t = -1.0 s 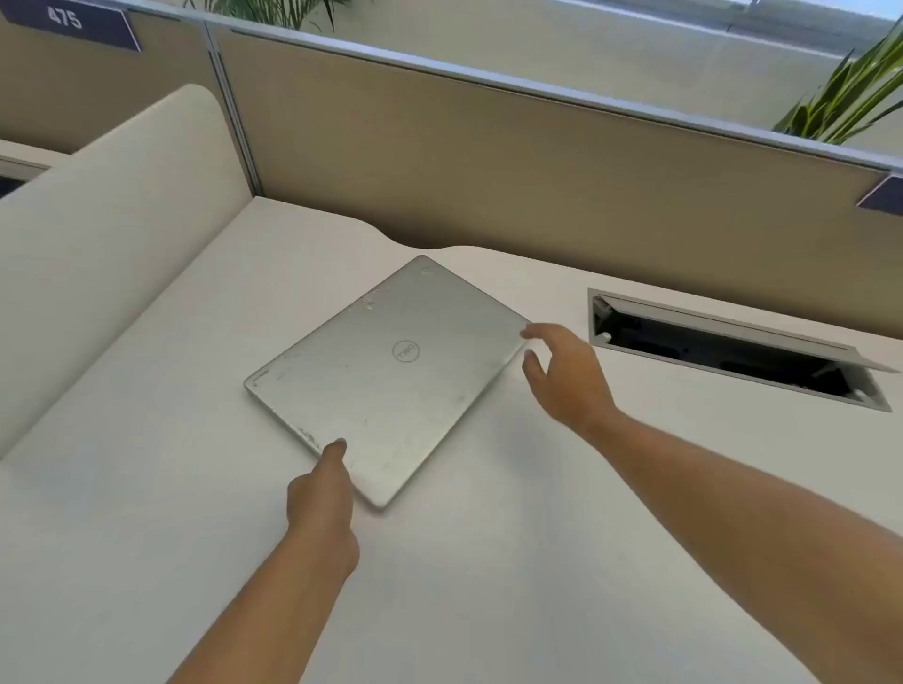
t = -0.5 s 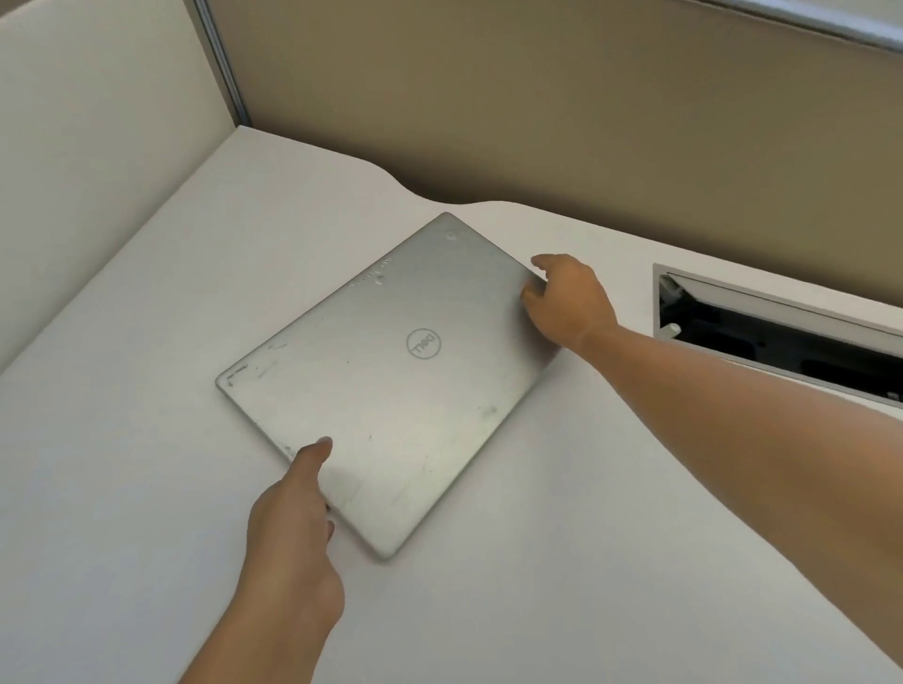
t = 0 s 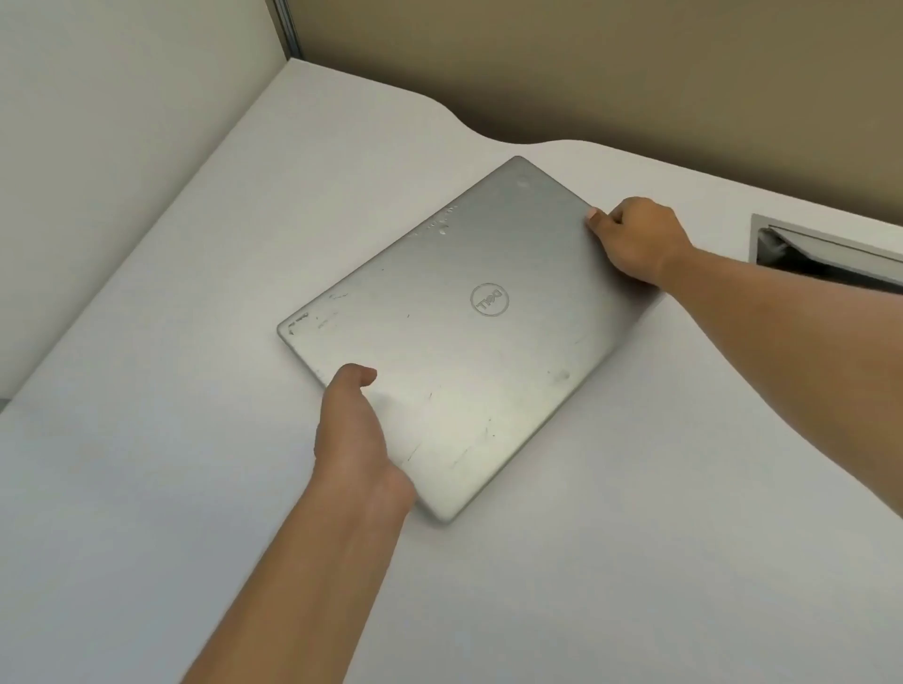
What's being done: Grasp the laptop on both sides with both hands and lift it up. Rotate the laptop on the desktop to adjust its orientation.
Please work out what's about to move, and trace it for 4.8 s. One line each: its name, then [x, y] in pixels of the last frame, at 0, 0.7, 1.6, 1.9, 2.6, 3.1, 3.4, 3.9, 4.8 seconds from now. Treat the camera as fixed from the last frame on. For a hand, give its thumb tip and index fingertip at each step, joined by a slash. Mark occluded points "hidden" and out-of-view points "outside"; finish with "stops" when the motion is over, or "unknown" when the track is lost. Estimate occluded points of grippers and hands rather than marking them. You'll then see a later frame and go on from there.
silver Dell laptop: [480, 323] [649, 568] outside outside outside outside outside outside outside
left hand: [381, 373]/[380, 389] [469, 586]/[500, 601] outside outside [518, 664]/[395, 630] outside/[432, 630] [493, 666]/[431, 608] [504, 618]/[445, 506] [508, 622]/[438, 530]
right hand: [593, 210]/[618, 245] [803, 407]/[828, 459] [846, 574]/[870, 618] [835, 584]/[852, 616] [795, 602]/[848, 599] [795, 599]/[848, 591] [799, 604]/[849, 587] outside outside

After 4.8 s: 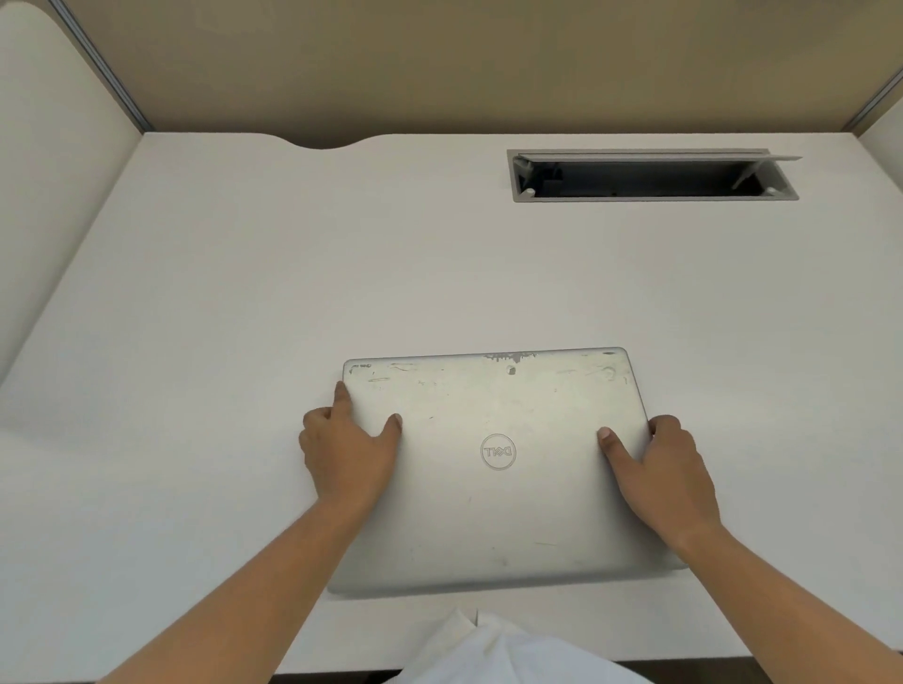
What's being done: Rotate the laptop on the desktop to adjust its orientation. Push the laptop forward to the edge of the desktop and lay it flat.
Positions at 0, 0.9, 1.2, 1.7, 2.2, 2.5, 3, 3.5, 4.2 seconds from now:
silver Dell laptop: [499, 464] [499, 463] [498, 465] [490, 408] [484, 306] [478, 275] stops
left hand: [395, 415]/[338, 385] [410, 435]/[354, 393] [408, 435]/[353, 396] [408, 374]/[354, 338] [411, 274]/[362, 250] [411, 246]/[363, 224] [409, 249]/[362, 229] [403, 257]/[361, 236] [440, 256]/[402, 225]
right hand: [605, 432]/[648, 436] [598, 431]/[625, 391] [597, 427]/[621, 388] [584, 378]/[612, 342] [571, 275]/[593, 255] [562, 245]/[584, 228] [555, 246]/[576, 228] [546, 249]/[570, 226] [487, 252]/[515, 216]

